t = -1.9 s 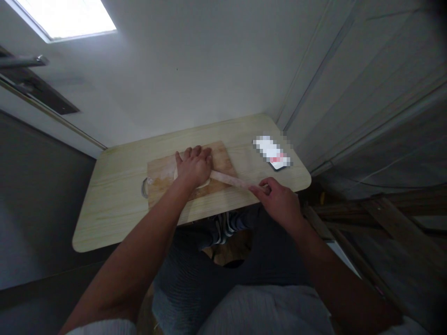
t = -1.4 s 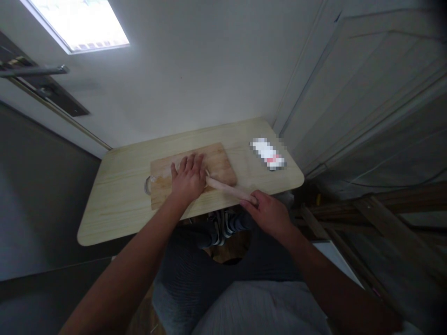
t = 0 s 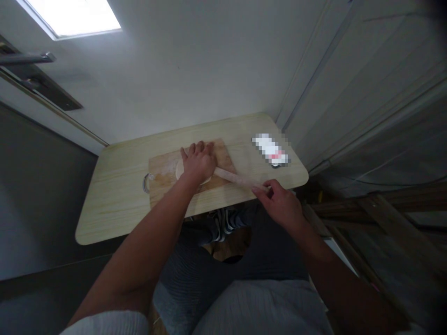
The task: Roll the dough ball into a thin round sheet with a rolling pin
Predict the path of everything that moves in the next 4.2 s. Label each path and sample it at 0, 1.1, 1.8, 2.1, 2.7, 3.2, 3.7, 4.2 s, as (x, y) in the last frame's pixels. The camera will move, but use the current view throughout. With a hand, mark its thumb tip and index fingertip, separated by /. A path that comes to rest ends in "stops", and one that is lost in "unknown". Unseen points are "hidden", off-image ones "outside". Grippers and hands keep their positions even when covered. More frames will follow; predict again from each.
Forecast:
wooden rolling pin: (229, 177) (224, 175) (238, 175) (234, 167) (240, 163) (233, 166) (229, 174) (224, 172)
left hand: (214, 154)/(212, 143) (196, 167)/(183, 158) (195, 168)/(187, 159) (195, 168)/(188, 159) (192, 167)/(191, 143) (180, 163)/(180, 152) (176, 164)/(177, 156) (203, 154)/(198, 147)
right hand: (255, 190)/(263, 189) (244, 192)/(252, 197) (249, 189)/(260, 200) (244, 180)/(257, 190) (250, 176)/(257, 187) (248, 184)/(259, 191) (244, 187)/(255, 194) (243, 187)/(250, 189)

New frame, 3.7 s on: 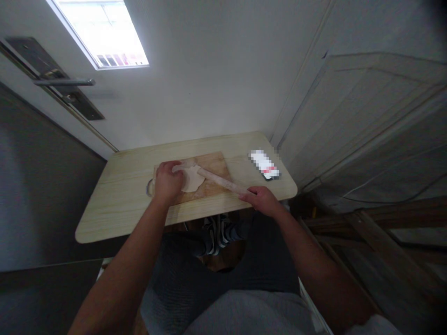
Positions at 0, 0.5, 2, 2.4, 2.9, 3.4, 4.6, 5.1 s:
flattened pale dough: (190, 178) (191, 182) (184, 176) (184, 176) (178, 178) (181, 177) (184, 176) (177, 177)
left hand: (179, 172)/(181, 165) (204, 164)/(200, 158) (221, 154)/(219, 148) (218, 159)/(216, 152) (210, 172)/(206, 161) (214, 163)/(212, 157) (217, 158)/(215, 151) (207, 174)/(207, 162)
right hand: (239, 196)/(249, 203) (238, 195)/(244, 198) (246, 187)/(249, 187) (243, 191)/(247, 189) (243, 201)/(245, 194) (244, 194)/(247, 188) (244, 191)/(246, 189) (241, 199)/(243, 194)

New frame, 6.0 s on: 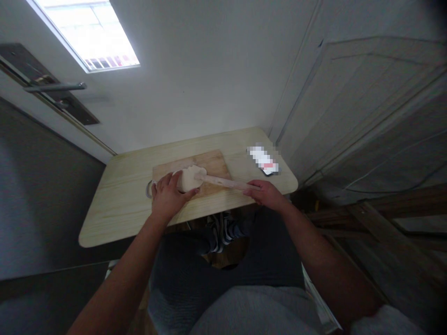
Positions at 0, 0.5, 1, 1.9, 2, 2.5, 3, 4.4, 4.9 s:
wooden rolling pin: (223, 182) (223, 180) (226, 178) (230, 173) (229, 173) (230, 171) (226, 173) (223, 182) (225, 179)
flattened pale dough: (191, 178) (188, 179) (187, 174) (197, 182) (196, 182) (200, 177) stops
left hand: (196, 190)/(181, 172) (181, 174)/(171, 166) (180, 172)/(173, 164) (202, 176)/(198, 170) (201, 175)/(198, 169) (199, 168)/(198, 167) (196, 168)/(196, 168) (204, 189)/(204, 175) (212, 181)/(208, 167)
right hand: (243, 192)/(244, 191) (244, 191)/(245, 190) (246, 189)/(247, 190) (249, 185)/(250, 189) (249, 186)/(250, 189) (249, 184)/(251, 188) (248, 185)/(253, 190) (244, 189)/(245, 189) (246, 184)/(247, 185)

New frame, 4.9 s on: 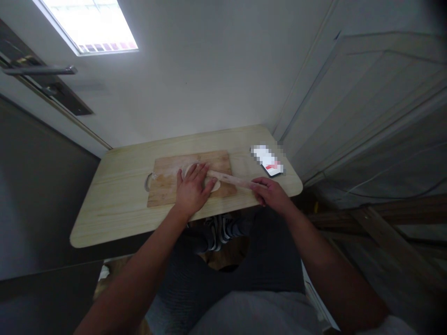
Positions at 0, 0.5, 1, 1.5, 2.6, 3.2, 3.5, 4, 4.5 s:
wooden rolling pin: (228, 179) (227, 183) (230, 177) (227, 184) (222, 187) (226, 185) (228, 184) (226, 185) (229, 180)
left hand: (214, 181)/(210, 166) (209, 197)/(205, 178) (216, 180)/(210, 166) (209, 201)/(205, 183) (202, 160)/(200, 153) (204, 157)/(204, 154) (205, 156)/(204, 156) (212, 170)/(210, 164) (214, 161)/(212, 154)

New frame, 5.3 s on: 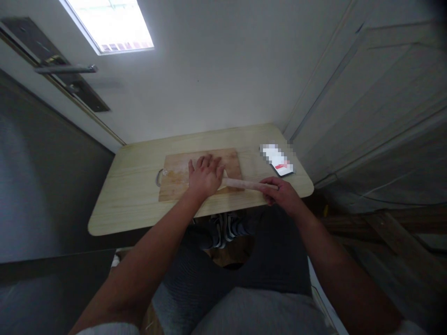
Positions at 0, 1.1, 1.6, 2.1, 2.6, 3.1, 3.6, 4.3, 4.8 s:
wooden rolling pin: (237, 183) (238, 177) (238, 174) (237, 170) (236, 168) (237, 169) (233, 178) (237, 174) (237, 173)
left hand: (223, 167)/(221, 159) (220, 165)/(219, 156) (218, 160)/(216, 151) (216, 150)/(214, 143) (215, 147)/(213, 143) (216, 148)/(214, 146) (217, 160)/(217, 154) (220, 155)/(219, 147) (221, 151)/(221, 144)
right hand: (259, 187)/(260, 185) (262, 172)/(263, 172) (259, 172)/(263, 171) (263, 171)/(265, 174) (263, 169)/(266, 173) (264, 170)/(266, 171) (258, 175)/(260, 179) (257, 175)/(259, 176) (258, 174)/(260, 174)

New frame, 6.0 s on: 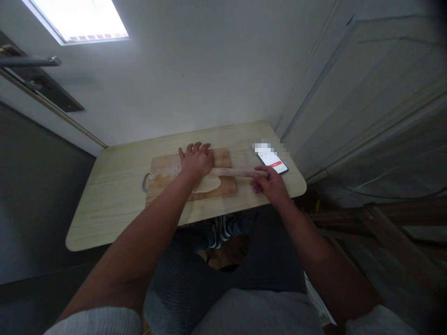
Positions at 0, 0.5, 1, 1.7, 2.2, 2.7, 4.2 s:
wooden rolling pin: (228, 172) (223, 183) (218, 185) (239, 162) (228, 177) (220, 183) (201, 186)
flattened pale dough: (206, 181) (210, 180) (199, 177) (196, 172) (203, 190) (201, 183) (195, 181)
left hand: (211, 153)/(210, 145) (210, 173)/(209, 163) (187, 175)/(182, 168) (188, 171)/(184, 161) (190, 189)/(189, 193) (185, 184)/(184, 185) (189, 166)/(192, 155)
right hand: (252, 174)/(255, 170) (250, 178)/(252, 180) (245, 193)/(248, 184) (259, 177)/(258, 176) (247, 188)/(248, 183) (235, 197)/(238, 192) (221, 201)/(224, 193)

